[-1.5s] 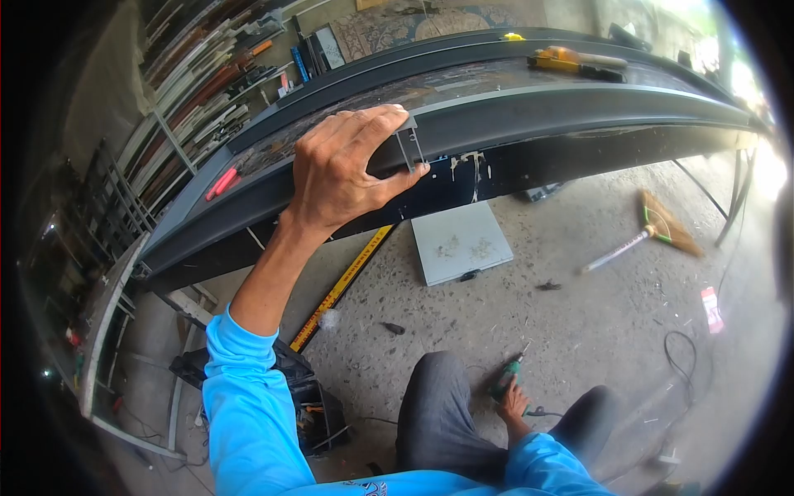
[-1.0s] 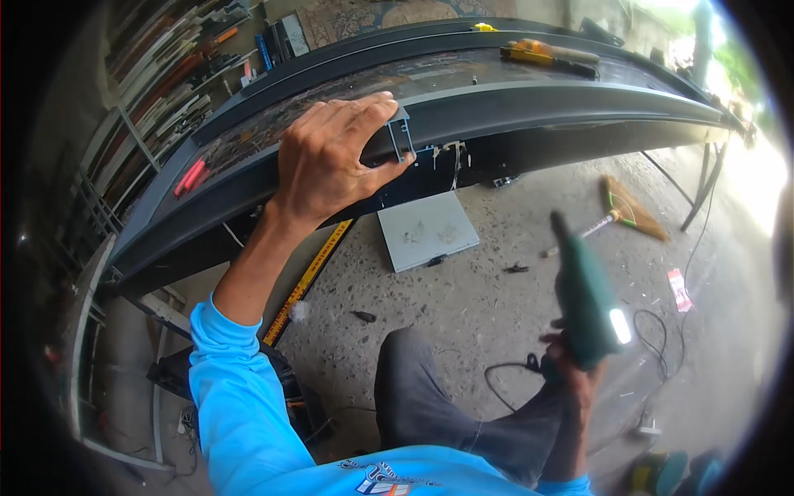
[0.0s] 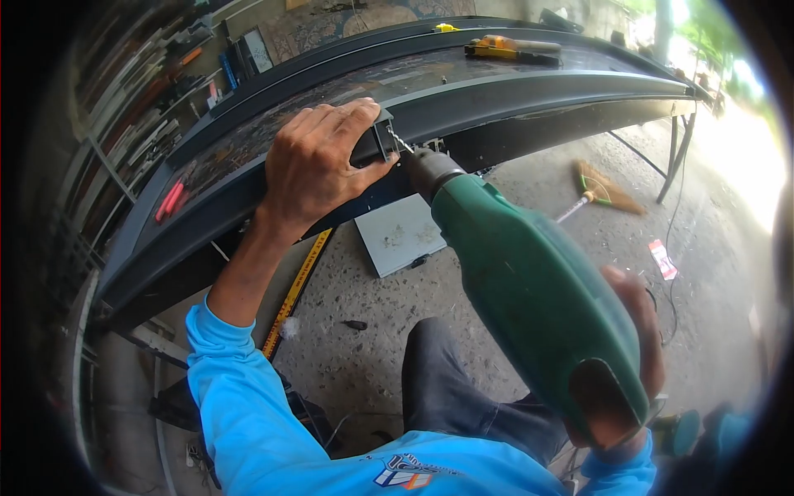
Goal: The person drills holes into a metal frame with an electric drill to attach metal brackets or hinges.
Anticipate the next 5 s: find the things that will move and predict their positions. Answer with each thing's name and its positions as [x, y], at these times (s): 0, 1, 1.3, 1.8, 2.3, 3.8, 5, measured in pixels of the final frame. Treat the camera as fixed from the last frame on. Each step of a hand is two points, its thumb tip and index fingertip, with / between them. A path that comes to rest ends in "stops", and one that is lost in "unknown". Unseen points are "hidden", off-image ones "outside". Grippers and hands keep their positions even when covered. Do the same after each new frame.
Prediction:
green electric drill: [533, 291] [517, 285] [487, 265] [490, 262] [493, 260] [499, 258] [556, 341]
right hand: [547, 388]/[603, 270] [518, 367]/[586, 243] [498, 348]/[545, 215] [499, 351]/[542, 214] [496, 344]/[544, 209] [501, 323]/[548, 201] [555, 383]/[615, 302]

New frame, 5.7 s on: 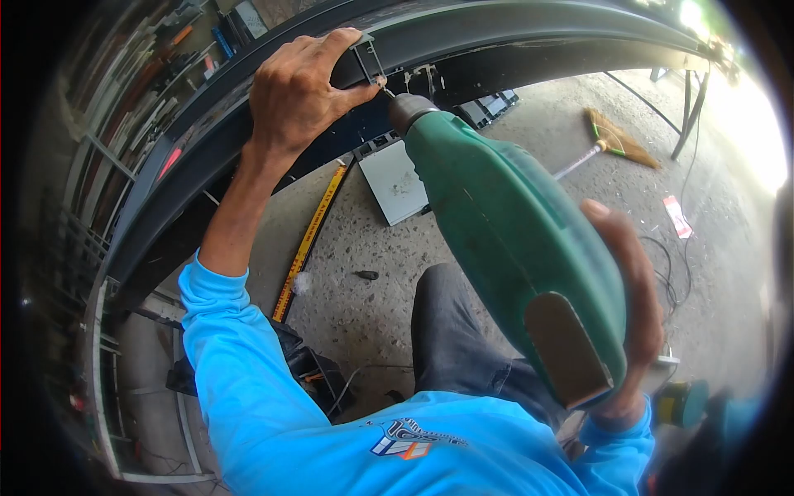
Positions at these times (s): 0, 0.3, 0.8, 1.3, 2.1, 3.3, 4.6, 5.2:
green electric drill: [519, 242] [516, 238] [513, 238] [497, 240] [461, 206] [461, 196] stops
right hand: [521, 319]/[589, 201] [522, 309]/[587, 199] [524, 321]/[579, 207] [520, 320]/[567, 211] [487, 287]/[515, 167] [479, 259]/[508, 160] [494, 274]/[513, 163] [476, 265]/[507, 161]

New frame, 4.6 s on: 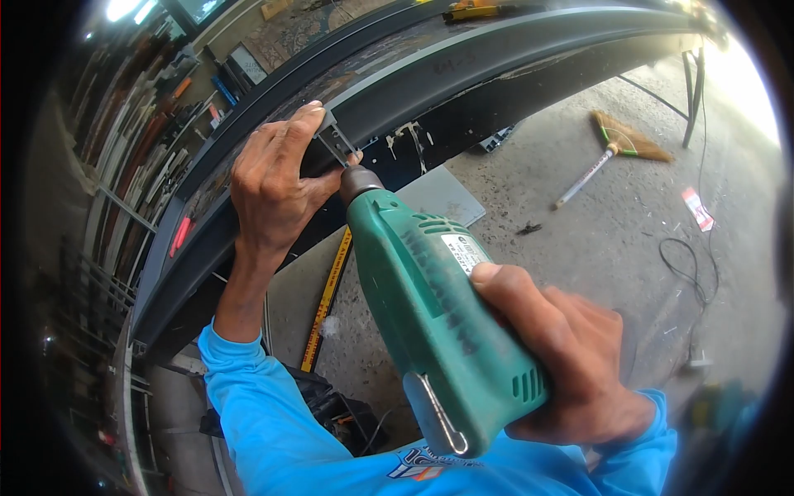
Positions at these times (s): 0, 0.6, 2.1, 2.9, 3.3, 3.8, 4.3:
green electric drill: [437, 310] [436, 301] [481, 273] [438, 294] [422, 307] [460, 281] [427, 250]
left hand: [348, 158]/[324, 108] [349, 157]/[323, 109] [330, 172]/[273, 140] [322, 167]/[275, 147] [322, 173]/[278, 142] [322, 175]/[276, 152] [323, 185]/[275, 165]
right hand: [484, 370]/[492, 272] [465, 362]/[488, 265] [504, 359]/[537, 253] [459, 367]/[497, 263] [434, 372]/[466, 288] [472, 351]/[509, 265] [446, 329]/[469, 228]

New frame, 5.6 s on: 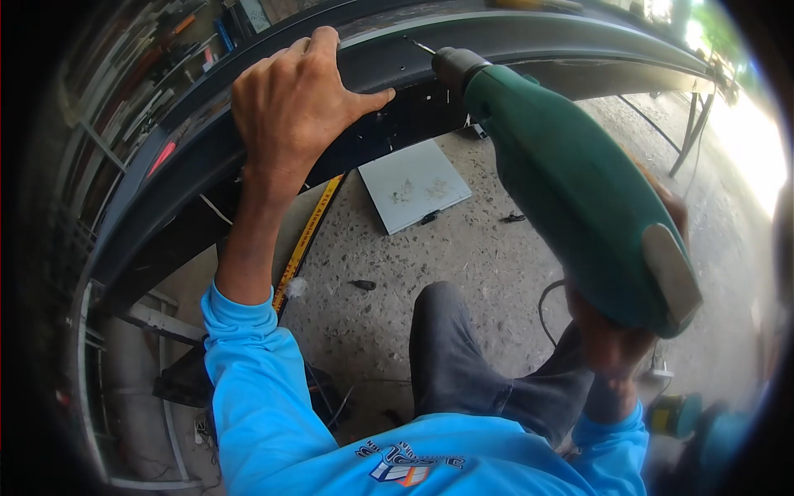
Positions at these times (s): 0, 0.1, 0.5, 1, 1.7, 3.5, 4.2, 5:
green electric drill: [577, 192] [578, 192] [578, 189] [579, 188] [537, 217] [587, 246] hidden outside
left hand: [371, 92]/[328, 41] [371, 92]/[327, 45] [372, 93]/[328, 45] [372, 91]/[330, 42] [367, 89]/[330, 56] [370, 90]/[331, 53] [393, 58]/[339, 67] [295, 81]/[256, 89]
right hand: [568, 274]/[633, 197] [569, 273]/[634, 196] [574, 270]/[638, 187] [570, 263]/[639, 182] [533, 305]/[624, 178] [623, 285]/[602, 248] unknown

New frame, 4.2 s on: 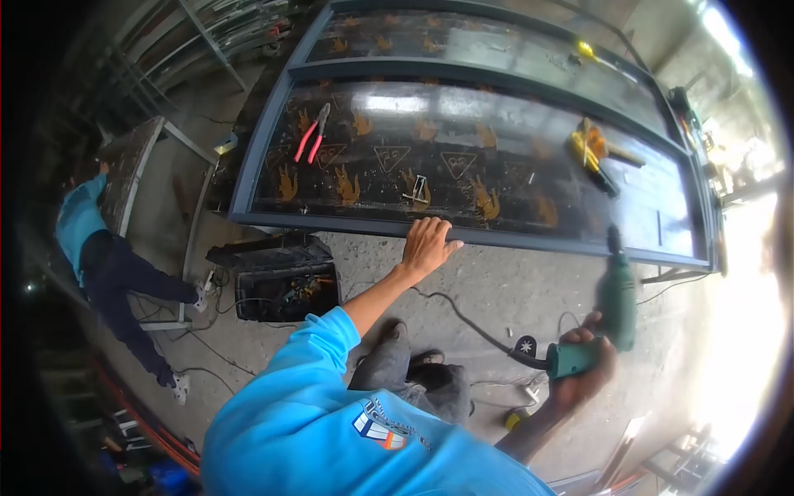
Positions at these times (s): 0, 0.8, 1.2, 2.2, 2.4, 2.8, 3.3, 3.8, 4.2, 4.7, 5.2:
green electric drill: [613, 310] [600, 206] [567, 157] [561, 164] stops
small grey metal bracket: [418, 187] [422, 189] [426, 184] [507, 436] [512, 458] [603, 402] [655, 356] [664, 321] [593, 406] [528, 475] [481, 442]
left hand: [463, 248]/[446, 228] [427, 203]/[407, 192] [433, 198]/[411, 186] [505, 429]/[503, 438] [513, 457]/[514, 453] [601, 404]/[593, 398] [656, 352]/[641, 355] [666, 321]/[651, 323] [606, 396]/[587, 401] [532, 464]/[511, 464] [488, 432]/[468, 423]
right hand: [604, 342]/[598, 312] [612, 223]/[592, 210] [582, 161]/[566, 160] [568, 270]/[565, 253] [568, 318]/[557, 308] [609, 395]/[592, 387] [654, 342]/[644, 348] [660, 311]/[649, 314] [592, 388]/[582, 390] [528, 464]/[522, 459] [478, 436]/[463, 430]

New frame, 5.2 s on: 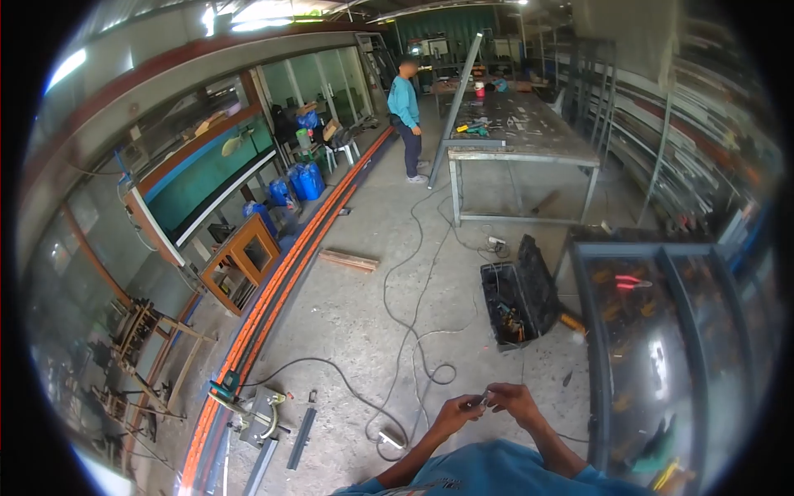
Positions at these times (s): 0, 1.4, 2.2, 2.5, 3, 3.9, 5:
small grey metal bracket: [481, 399] [504, 397] [460, 414] [428, 430] [384, 450] [375, 456] hidden
left hand: [483, 408]/[482, 400] [504, 402]/[502, 399] [468, 414]/[466, 410] [435, 432]/[435, 427] [389, 455]/[392, 448] [381, 463]/[384, 458] [386, 478]/[388, 474]
right hand: [490, 395]/[488, 389] [510, 386]/[506, 387] [517, 480]/[498, 482] outside outside outside [474, 476]/[477, 475]

